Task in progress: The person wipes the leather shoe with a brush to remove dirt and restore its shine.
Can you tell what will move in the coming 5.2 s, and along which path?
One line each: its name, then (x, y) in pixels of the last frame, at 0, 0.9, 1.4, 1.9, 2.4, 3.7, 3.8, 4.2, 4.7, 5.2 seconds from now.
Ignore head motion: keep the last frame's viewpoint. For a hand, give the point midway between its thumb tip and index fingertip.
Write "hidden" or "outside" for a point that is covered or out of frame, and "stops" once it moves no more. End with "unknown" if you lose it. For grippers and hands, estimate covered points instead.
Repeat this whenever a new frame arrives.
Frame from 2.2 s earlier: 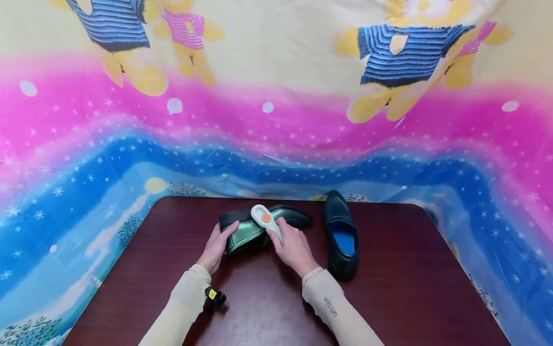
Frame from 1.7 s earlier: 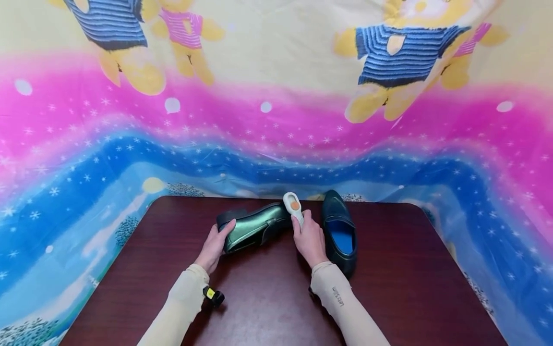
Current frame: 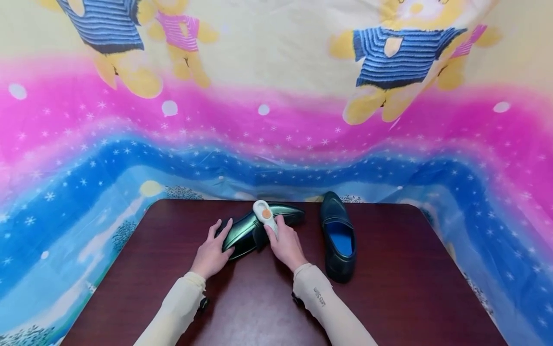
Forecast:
white shoe brush with orange button: (267, 216) (263, 211) (285, 209) (284, 209) (283, 210) (302, 209) (303, 210) (284, 209) (294, 209) (309, 212)
left hand: (234, 234) (232, 232) (231, 232) (231, 229) (230, 226) (231, 228) (231, 228) (231, 226) stops
right hand: (271, 226) (268, 218) (287, 217) (287, 217) (286, 217) (302, 219) (304, 220) (288, 219) (296, 219) (310, 222)

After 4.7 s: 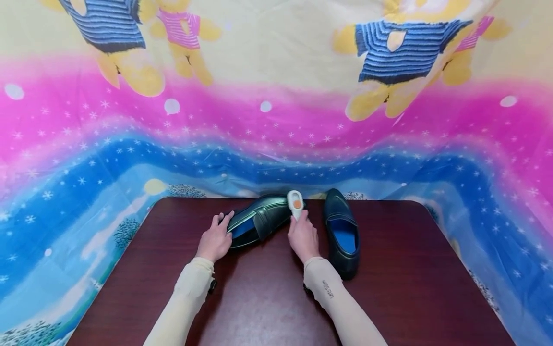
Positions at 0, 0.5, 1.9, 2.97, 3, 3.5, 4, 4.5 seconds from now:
white shoe brush with orange button: (296, 207) (314, 211) (313, 211) (354, 195) (356, 195) (388, 202) (391, 215) (387, 218)
right hand: (299, 217) (312, 220) (311, 219) (353, 198) (356, 197) (391, 203) (397, 221) (393, 227)

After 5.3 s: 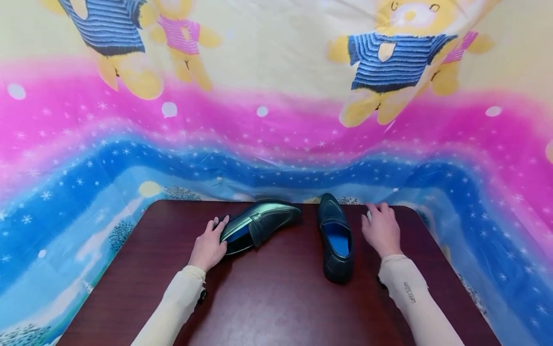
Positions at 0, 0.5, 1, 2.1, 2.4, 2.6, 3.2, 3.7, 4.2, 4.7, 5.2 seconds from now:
dark green leather loafer: (257, 224) (252, 226) (242, 234) (189, 237) stops
dark green leather loafer: (334, 236) (334, 236) (334, 236) (334, 236) (334, 236) (334, 236) (334, 236) (334, 233) (328, 236) (308, 240) (308, 241)
white shoe brush with orange button: (370, 215) (370, 215) (370, 215) (370, 215) (370, 215) (370, 215) (370, 215) (378, 225) (376, 225) stops
left hand: (228, 229) (221, 228) (220, 240) (166, 252) (170, 240) (197, 232) (320, 259) (346, 266) (321, 263) (289, 252) (288, 249)
right hand: (368, 210) (281, 222) (252, 232) (200, 230) (211, 230) (231, 227) (347, 214) (384, 237) stops

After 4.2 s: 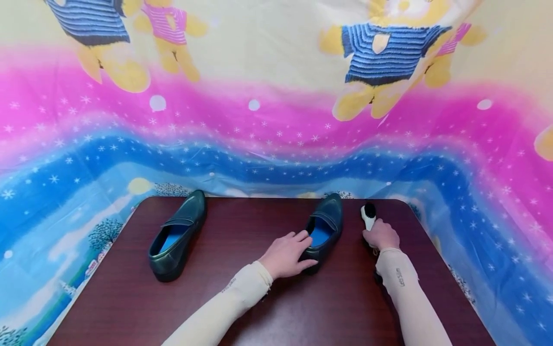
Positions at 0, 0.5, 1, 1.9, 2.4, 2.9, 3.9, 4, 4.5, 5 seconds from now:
dark green leather loafer: (322, 231) (302, 235) (302, 236) (294, 226) (290, 222) (293, 217) (292, 218) (292, 217) (284, 222) (285, 220)
white shoe brush with orange button: (370, 219) (368, 217) (369, 215) (348, 204) (322, 210) (269, 222) (286, 218) (275, 223) (296, 217) (300, 217)
left hand: (315, 257) (284, 247) (282, 244) (271, 222) (270, 223) (266, 224) stops
right hand: (376, 231) (377, 232) (375, 228) (352, 216) (321, 219) (272, 229) (289, 225) (281, 231) (300, 226) (303, 225)

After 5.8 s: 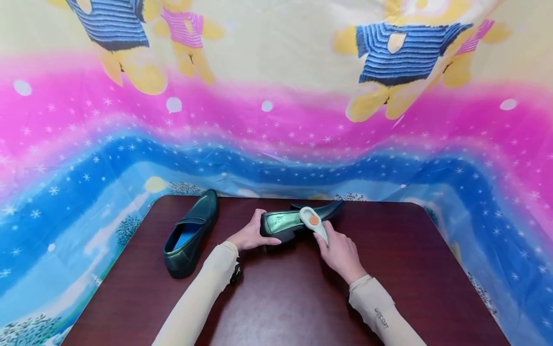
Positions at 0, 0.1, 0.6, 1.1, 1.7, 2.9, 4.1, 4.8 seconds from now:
white shoe brush with orange button: (314, 222) (316, 223) (321, 217) (301, 222) (342, 215) (344, 217) (332, 220) (346, 216)
left hand: (276, 228) (278, 227) (281, 218) (280, 220) stops
right hand: (319, 231) (322, 231) (326, 226) (309, 231) (346, 223) (349, 227) (336, 228) (352, 224)

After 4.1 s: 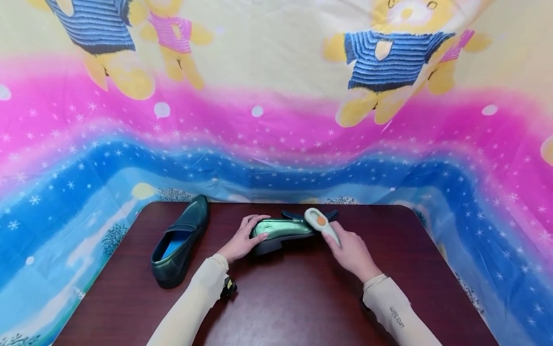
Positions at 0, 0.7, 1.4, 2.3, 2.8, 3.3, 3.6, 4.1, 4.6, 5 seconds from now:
white shoe brush with orange button: (323, 224) (338, 220) (319, 225) (324, 234) (347, 219) (324, 226) (340, 220) (344, 217) (342, 223) (351, 218)
right hand: (327, 232) (343, 227) (325, 232) (331, 239) (352, 224) (330, 233) (345, 226) (346, 222) (345, 229) (357, 223)

